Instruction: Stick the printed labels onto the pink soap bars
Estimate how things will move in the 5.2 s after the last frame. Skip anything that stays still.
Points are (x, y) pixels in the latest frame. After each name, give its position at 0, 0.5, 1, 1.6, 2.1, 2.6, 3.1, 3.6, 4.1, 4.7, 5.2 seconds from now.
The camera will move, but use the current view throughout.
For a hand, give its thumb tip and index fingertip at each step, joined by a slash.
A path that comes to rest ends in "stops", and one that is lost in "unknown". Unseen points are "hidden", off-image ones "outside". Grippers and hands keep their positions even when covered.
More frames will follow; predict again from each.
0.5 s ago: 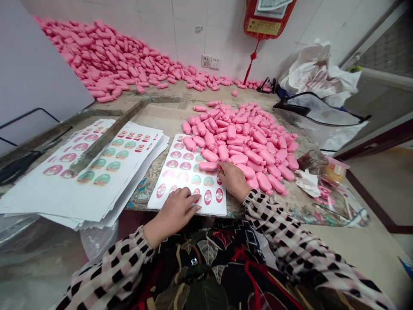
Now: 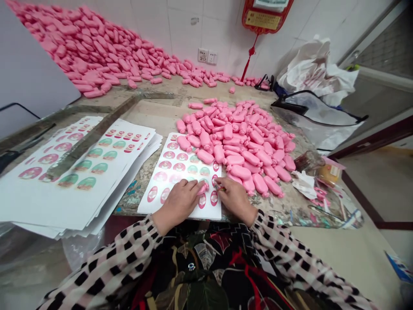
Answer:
pink soap bar: (200, 189) (200, 189) (198, 190) (199, 190) (198, 190) (198, 190) (198, 191) (198, 190) (198, 190) (193, 184) (205, 176)
left hand: (201, 195)/(205, 182) (199, 193)/(205, 185) (197, 195)/(203, 184) (197, 195)/(203, 184) (197, 195)/(203, 184) (196, 195)/(203, 184) (197, 195)/(203, 183) (197, 195)/(203, 183) (197, 195)/(204, 183) (197, 187)/(200, 179) (212, 171)/(212, 167)
right hand: (220, 190)/(214, 181) (225, 176)/(219, 170) (226, 169)/(221, 163) (215, 168)/(210, 158) (226, 171)/(233, 158) (205, 158)/(214, 144) (212, 158)/(220, 150) (218, 169)/(221, 154) (217, 146)/(221, 141) (213, 178)/(205, 167) (229, 165)/(226, 164)

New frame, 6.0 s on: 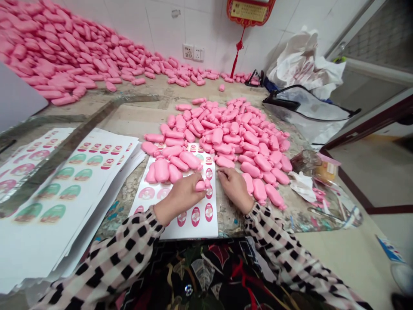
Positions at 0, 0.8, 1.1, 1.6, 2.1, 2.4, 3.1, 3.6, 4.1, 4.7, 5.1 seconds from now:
pink soap bar: (201, 186) (204, 191) (204, 192) (204, 192) (205, 192) (204, 193) (189, 202) (186, 205) (187, 206) (189, 224) (103, 295)
oval pink label: (209, 174) (209, 174) (209, 174) (209, 174) (208, 174) (216, 167) (191, 203) (186, 211) (188, 206) (190, 226) (106, 294)
left hand: (205, 191)/(205, 183) (209, 195)/(212, 184) (209, 196)/(212, 184) (207, 198)/(214, 183) (208, 197)/(214, 185) (208, 199)/(215, 187) (179, 178)/(200, 185) (177, 181)/(201, 186) (178, 181)/(201, 187) (193, 218)/(194, 208) (94, 288)/(113, 260)
right hand: (220, 172)/(216, 171) (218, 172)/(217, 173) (217, 173)/(216, 173) (215, 173)/(215, 176) (212, 171)/(215, 174) (221, 166)/(224, 170) (198, 203)/(203, 204) (192, 209)/(198, 212) (194, 207)/(198, 209) (191, 211)/(196, 216) (174, 255)/(177, 242)

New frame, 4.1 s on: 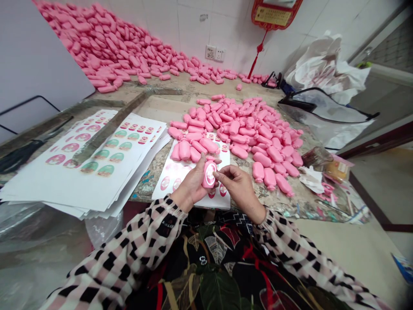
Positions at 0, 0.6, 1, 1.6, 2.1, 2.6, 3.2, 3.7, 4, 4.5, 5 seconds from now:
pink soap bar: (209, 175) (212, 185) (154, 215) hidden hidden hidden hidden hidden hidden hidden hidden
pink soap bar: (239, 152) (239, 152) (239, 152) (236, 151) (203, 178) (216, 189) (218, 189) (219, 190) (218, 188) (205, 180) (205, 181)
oval pink label: (210, 174) (213, 187) (155, 217) hidden hidden hidden hidden hidden hidden hidden hidden
oval pink label: hidden (224, 173) (224, 173) (224, 173) (224, 173) (224, 173) (224, 173) (224, 172) (228, 167) (209, 178) (206, 181)
left hand: (203, 153)/(221, 161) (218, 176)/(216, 175) (151, 207)/(157, 198) (155, 201)/(160, 191) (217, 177)/(215, 177) (224, 192)/(226, 180) (224, 194)/(228, 182) (225, 191)/(230, 181) (226, 190)/(229, 179) (201, 159)/(216, 167) (203, 160)/(218, 168)
right hand: (217, 173)/(218, 177) (215, 175)/(216, 183) (198, 207)/(199, 201) (236, 156)/(236, 152) (233, 172)/(229, 177) (233, 169)/(231, 171) (230, 171)/(230, 173) (228, 168)/(230, 171) (232, 163)/(237, 167) (214, 176)/(219, 180) (211, 178)/(216, 182)

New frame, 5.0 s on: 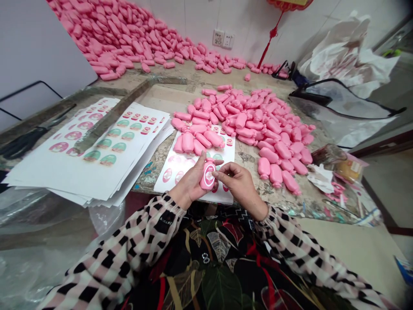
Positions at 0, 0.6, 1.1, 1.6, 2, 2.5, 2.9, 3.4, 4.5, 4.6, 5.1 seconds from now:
pink soap bar: (264, 168) (264, 168) (261, 164) (238, 177) (215, 192) (218, 204) (217, 204) (218, 205) (219, 205) (219, 205) (207, 186)
oval pink label: (226, 186) (226, 186) (226, 186) (226, 186) (226, 186) (226, 186) (226, 186) (226, 186) (227, 184) (227, 183) (217, 183)
right hand: (215, 172)/(220, 177) (214, 169)/(219, 176) (255, 166)/(258, 163) (245, 181)/(245, 178) (242, 180)/(237, 182) (237, 182)/(236, 184) (236, 183)/(235, 184) (237, 183)/(235, 185) (231, 181)/(235, 186) (231, 181)/(235, 186) (226, 182)/(230, 184)

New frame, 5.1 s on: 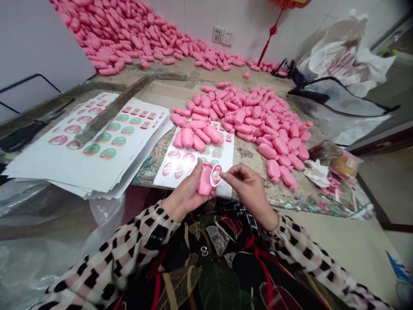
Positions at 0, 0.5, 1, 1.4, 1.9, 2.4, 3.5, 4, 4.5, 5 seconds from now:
pink soap bar: (206, 180) (206, 181) (207, 182) (211, 188) hidden hidden hidden hidden hidden hidden
pink soap bar: (273, 170) (273, 170) (273, 170) (273, 170) (273, 170) (266, 166) (206, 197) (210, 207) (213, 206) (213, 205)
oval pink label: (216, 175) (209, 180) (208, 182) (211, 189) hidden hidden hidden hidden hidden hidden
left hand: (203, 159)/(215, 169) (201, 160)/(217, 169) (204, 161)/(217, 171) (211, 166)/(220, 180) unknown
right hand: (225, 173)/(228, 177) (215, 179)/(220, 183) (215, 182)/(218, 181) (213, 179)/(219, 182) (268, 173)/(275, 168) (268, 173)/(272, 164) (227, 179)/(225, 178) (223, 178)/(222, 179) (222, 180)/(221, 182) (217, 176)/(221, 179)

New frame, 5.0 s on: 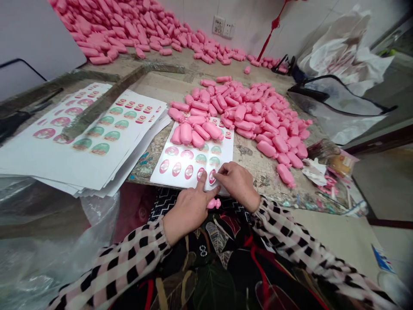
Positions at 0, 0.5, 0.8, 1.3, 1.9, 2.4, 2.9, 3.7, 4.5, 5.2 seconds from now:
pink soap bar: (212, 203) (198, 189) (193, 185) (194, 186) (202, 194) hidden hidden hidden hidden hidden
pink soap bar: (285, 175) (285, 175) (285, 175) (285, 175) (285, 175) (285, 171) (242, 175) (196, 198) stops
oval pink label: (212, 177) (222, 166) (202, 180) (197, 184) (202, 194) hidden hidden hidden hidden hidden
left hand: (206, 202)/(220, 185) (211, 192)/(210, 185) (189, 164)/(203, 180) (190, 166)/(208, 179) (203, 172)/(213, 191) unknown
right hand: (216, 174)/(220, 177) (227, 166)/(231, 170) (209, 181)/(215, 184) (203, 184)/(207, 186) (205, 179)/(207, 181) (280, 175)/(286, 168) (249, 183)/(248, 176) (211, 172)/(211, 173) (209, 176)/(208, 178) (205, 168)/(211, 171)

